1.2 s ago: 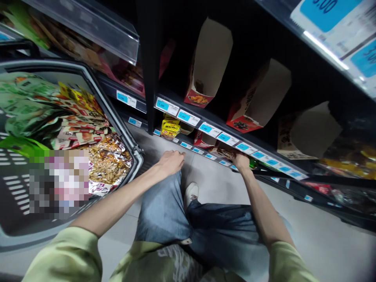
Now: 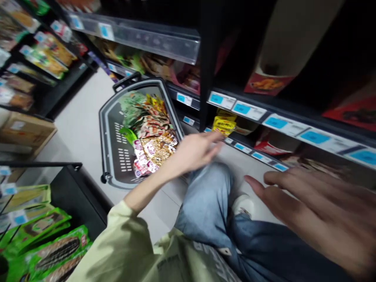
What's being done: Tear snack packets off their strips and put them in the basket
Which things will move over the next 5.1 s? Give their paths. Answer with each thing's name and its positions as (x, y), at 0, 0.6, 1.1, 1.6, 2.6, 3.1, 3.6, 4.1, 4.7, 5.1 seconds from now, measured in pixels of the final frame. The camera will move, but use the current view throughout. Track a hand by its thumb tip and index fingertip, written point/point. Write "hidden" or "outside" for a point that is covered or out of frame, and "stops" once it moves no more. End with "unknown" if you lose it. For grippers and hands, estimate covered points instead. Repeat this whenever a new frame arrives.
noodle snack packet with purple and white top: hidden (158, 145) (160, 131) (261, 168) (276, 159) (276, 160) (267, 161) (265, 164) (267, 161) (267, 161)
left hand: (220, 145)/(219, 143) (164, 152)/(160, 152) (156, 133)/(159, 125) (251, 160)/(263, 161) (263, 144)/(267, 132) (271, 149)/(265, 138) (262, 148)/(255, 138) (262, 150)/(257, 138) (265, 148)/(256, 138) (267, 148)/(255, 140)

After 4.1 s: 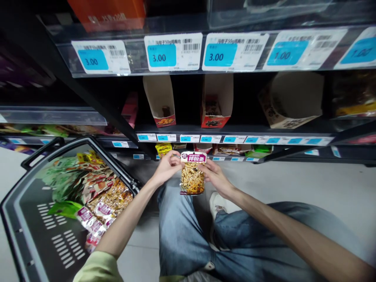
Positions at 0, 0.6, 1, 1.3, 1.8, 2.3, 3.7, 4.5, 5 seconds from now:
noodle snack packet with purple and white top: (193, 173) (192, 171) (192, 171) (194, 171) (194, 171) (193, 171) (190, 165) (192, 162) (191, 159)
left hand: (186, 165)/(181, 158) (186, 163)/(180, 158) (186, 163)/(180, 160) (188, 166)/(185, 160) (188, 170)/(187, 162) (188, 169)/(188, 160) (190, 174)/(185, 154) (188, 174)/(182, 147) (187, 171)/(180, 147)
right hand: (198, 165)/(196, 163) (202, 163)/(202, 164) (201, 163)/(201, 167) (203, 163)/(203, 165) (201, 165)/(203, 165) (198, 169)/(202, 165) (196, 173)/(197, 171) (199, 170)/(201, 165) (197, 171)/(200, 166)

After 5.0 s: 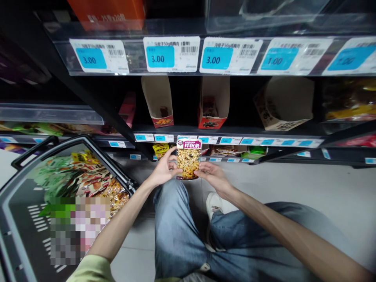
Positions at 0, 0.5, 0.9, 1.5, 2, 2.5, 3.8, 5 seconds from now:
left hand: (184, 171)/(178, 147) (190, 182)/(190, 165) (188, 176)/(187, 164) (188, 172)/(186, 161) (186, 169)/(185, 159) (188, 173)/(184, 157) (186, 169)/(184, 158) (185, 169)/(181, 149)
right hand: (194, 172)/(197, 166) (193, 171)/(197, 168) (189, 174)/(195, 165) (189, 172)/(190, 170) (191, 168)/(191, 169) (191, 170)/(192, 175) (191, 168)/(196, 170) (193, 166)/(196, 169)

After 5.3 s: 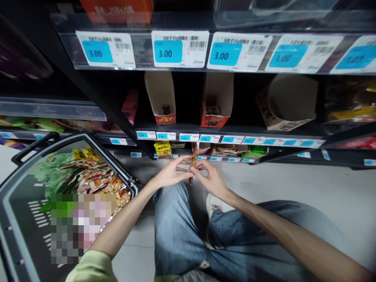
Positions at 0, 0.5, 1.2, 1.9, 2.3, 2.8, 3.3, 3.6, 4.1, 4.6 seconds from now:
noodle snack packet with purple and white top: (194, 161) (191, 161) (190, 160) (196, 160) (190, 154) (191, 157) (191, 154) (190, 156) (191, 156) (188, 167)
left hand: (192, 175)/(194, 157) (189, 169)/(187, 156) (188, 165)/(184, 156) (189, 173)/(185, 159) (184, 163)/(179, 155) (185, 166)/(181, 157) (186, 164)/(181, 158) (188, 166)/(183, 159) (188, 167)/(185, 161) (189, 169)/(190, 159)
right hand: (193, 168)/(194, 170) (192, 175)/(183, 169) (199, 160)/(200, 159) (204, 158)/(205, 157) (197, 165)/(199, 162) (197, 167)/(199, 166) (199, 162)/(199, 161) (198, 164)/(198, 162) (198, 163)/(199, 161) (196, 164)/(196, 165)

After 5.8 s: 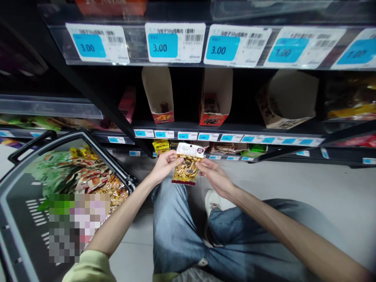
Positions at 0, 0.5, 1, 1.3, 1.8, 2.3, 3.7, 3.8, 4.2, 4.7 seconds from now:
noodle snack packet with purple and white top: (187, 164) (187, 167) (190, 166) (193, 164) (190, 165) (189, 166) (226, 148) (226, 148) (227, 147) hidden
left hand: (186, 161)/(183, 157) (185, 165)/(185, 157) (187, 163)/(182, 154) (192, 172)/(192, 160) (187, 168)/(188, 157) (185, 169)/(188, 158) (178, 173)/(185, 171) (179, 174)/(185, 172) stops
right hand: (196, 163)/(195, 165) (193, 163)/(191, 161) (198, 162)/(197, 163) (199, 161)/(199, 160) (198, 165)/(206, 158) (196, 165)/(198, 165) (232, 149)/(228, 145) unknown

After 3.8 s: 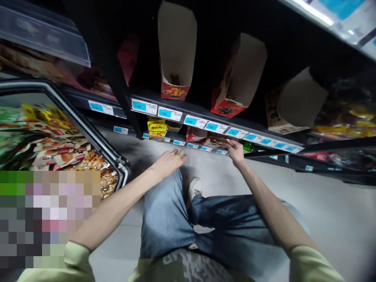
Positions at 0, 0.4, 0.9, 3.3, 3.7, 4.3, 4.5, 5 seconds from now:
noodle snack packet with purple and white top: hidden hidden hidden hidden (183, 199) (166, 188) (165, 179) (168, 180)

